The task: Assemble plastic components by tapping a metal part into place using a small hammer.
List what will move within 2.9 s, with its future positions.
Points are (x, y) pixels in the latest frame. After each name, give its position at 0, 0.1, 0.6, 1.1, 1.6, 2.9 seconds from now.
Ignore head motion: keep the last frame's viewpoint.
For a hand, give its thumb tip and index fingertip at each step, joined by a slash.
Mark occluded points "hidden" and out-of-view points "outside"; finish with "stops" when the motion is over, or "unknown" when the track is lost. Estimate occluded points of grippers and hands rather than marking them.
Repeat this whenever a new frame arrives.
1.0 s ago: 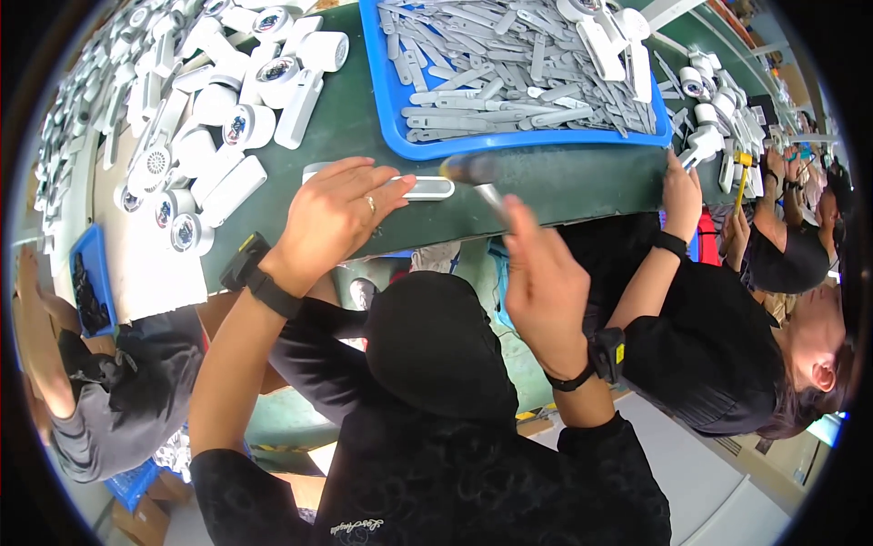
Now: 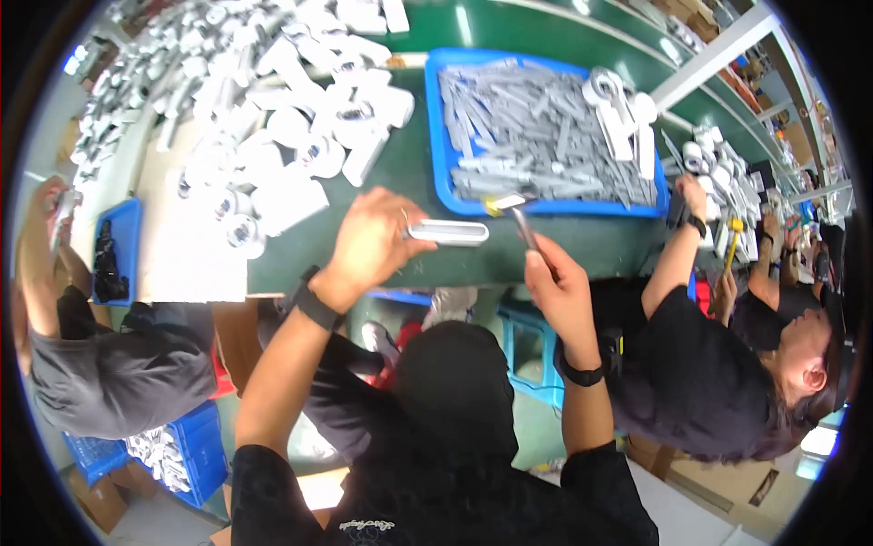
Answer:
small hammer with yellow-tipped head: (520, 220) (540, 216) (508, 218) (516, 239) (516, 228) (608, 210)
white handheld fan body: (427, 232) (418, 219) (258, 50) hidden hidden hidden
white handheld fan body: (610, 119) (610, 119) (610, 119) (610, 119) (601, 122) (440, 235)
left hand: (424, 246)/(420, 222) (416, 232)/(408, 205) (267, 59)/(245, 71) (378, 45)/(373, 21) (604, 103)/(583, 72) (480, 145)/(471, 126)
right hand: (525, 258)/(521, 235) (536, 252)/(529, 242) (517, 254)/(512, 247) (515, 261)/(510, 254) (512, 251)/(501, 245) (573, 219)/(558, 204)

